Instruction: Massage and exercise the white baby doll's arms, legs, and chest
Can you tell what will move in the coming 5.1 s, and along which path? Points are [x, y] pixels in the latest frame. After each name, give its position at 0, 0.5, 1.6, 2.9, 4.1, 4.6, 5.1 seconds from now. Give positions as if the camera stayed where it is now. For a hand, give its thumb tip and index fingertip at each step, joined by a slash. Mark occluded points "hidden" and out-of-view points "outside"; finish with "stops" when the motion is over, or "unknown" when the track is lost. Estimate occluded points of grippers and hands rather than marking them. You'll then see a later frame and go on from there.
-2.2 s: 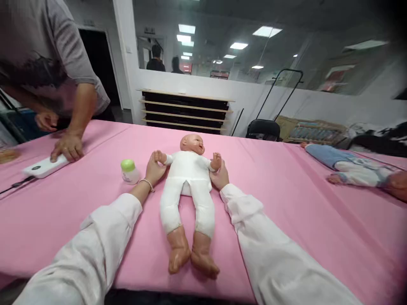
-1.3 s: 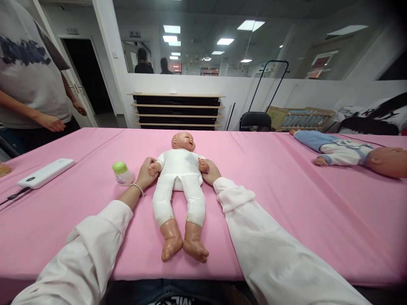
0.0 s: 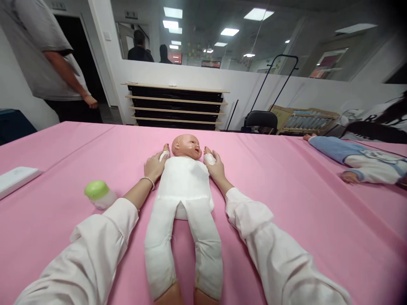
baby doll with white body: [184, 197] [184, 194] [186, 191] [186, 191] [185, 189] [184, 188] [182, 192]
left hand: [166, 155]/[164, 152] [149, 158]/[134, 154] [151, 157]/[134, 151] [150, 157]/[136, 152] [138, 155]/[120, 154] [130, 158]/[122, 153] [164, 130]/[163, 126]
right hand: [204, 160]/[212, 151] [220, 159]/[234, 153] [222, 160]/[230, 157] [224, 160]/[232, 156] [234, 174]/[246, 166] unknown

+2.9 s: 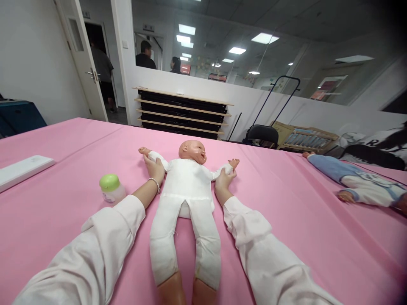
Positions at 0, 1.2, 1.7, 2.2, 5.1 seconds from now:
left hand: [157, 159]/[144, 153] [145, 155]/[129, 152] [138, 157]/[131, 152] [174, 134]/[173, 131] [140, 155]/[135, 154]
right hand: [226, 168]/[234, 165] [235, 182]/[247, 176] unknown

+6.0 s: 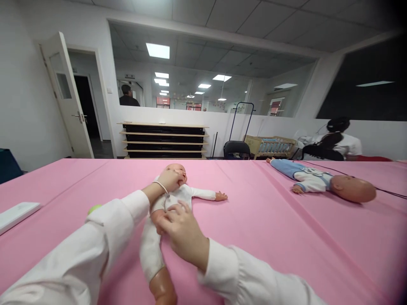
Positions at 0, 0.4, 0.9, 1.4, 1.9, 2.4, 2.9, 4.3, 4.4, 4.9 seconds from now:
baby doll with white body: [176, 199] [170, 210] [166, 205] [169, 202] [170, 207] [171, 209] [171, 206] [171, 205] [168, 205] [167, 205]
left hand: [180, 184]/[183, 183] [129, 182]/[127, 183] [171, 167]/[170, 166] [180, 183]/[182, 184] [124, 184]/[121, 187] [158, 202]/[150, 184] outside/[158, 295] [155, 190]/[167, 188] [131, 192]/[138, 182] [92, 251]/[98, 238]
right hand: [164, 227]/[158, 224] [215, 297]/[216, 295] [180, 199]/[181, 194] [160, 225]/[156, 223] [213, 297]/[213, 290] [209, 240]/[205, 239] [201, 189]/[193, 193] [190, 177]/[188, 170] [205, 177]/[203, 169] [216, 182]/[216, 180]

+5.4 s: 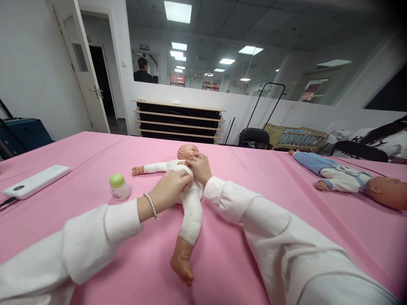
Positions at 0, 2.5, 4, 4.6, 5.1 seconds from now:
left hand: [183, 184]/[188, 189] [134, 175]/[141, 169] [143, 208]/[146, 200] [179, 213]/[175, 195] [177, 213]/[177, 200]
right hand: [185, 163]/[184, 163] [223, 155]/[223, 154] [217, 186]/[222, 180] [207, 186]/[208, 181] unknown

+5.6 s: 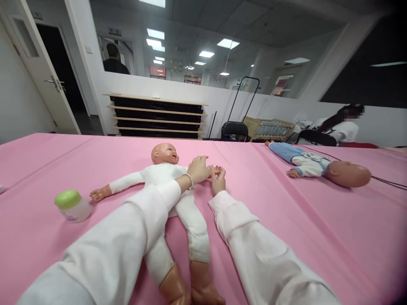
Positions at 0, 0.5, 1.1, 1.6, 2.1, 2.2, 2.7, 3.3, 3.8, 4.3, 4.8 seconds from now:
baby doll with white body: [165, 180] [165, 181] [163, 182] [162, 182] [162, 182] [162, 182] [163, 182] [163, 182] [165, 189] [167, 190] [168, 183]
left hand: [209, 167]/[208, 158] [212, 169]/[213, 164] [211, 174]/[214, 168] [211, 169]/[210, 170] [210, 172]/[211, 170] [211, 175]/[212, 170] [210, 173]/[211, 171] [207, 166]/[209, 169] [191, 165]/[194, 157] [114, 183]/[97, 179] [105, 176]/[91, 171]
right hand: [212, 169]/[219, 167] [210, 171]/[213, 164] [215, 171]/[212, 167] [207, 174]/[209, 167] [216, 169]/[211, 172] [218, 170]/[212, 173] [212, 172]/[207, 171] [211, 171]/[208, 169] [220, 176]/[223, 169] [143, 158]/[136, 156] [98, 173]/[99, 178]

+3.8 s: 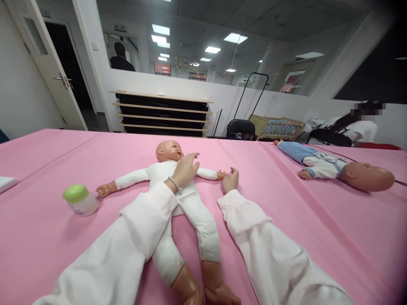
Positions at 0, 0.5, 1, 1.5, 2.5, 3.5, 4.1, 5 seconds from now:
baby doll with white body: [170, 186] [171, 188] [173, 180] [175, 183] [177, 182] [173, 193] [168, 193] [168, 193]
left hand: [197, 163]/[200, 154] [119, 179]/[103, 174] [111, 172]/[97, 167] [117, 170]/[114, 162] [108, 171]/[105, 168] [118, 205]/[122, 193] [139, 269]/[139, 224] [134, 260]/[143, 235]
right hand: [227, 175]/[230, 168] [149, 155]/[141, 153] [104, 169]/[105, 174] [117, 161]/[115, 160] unknown

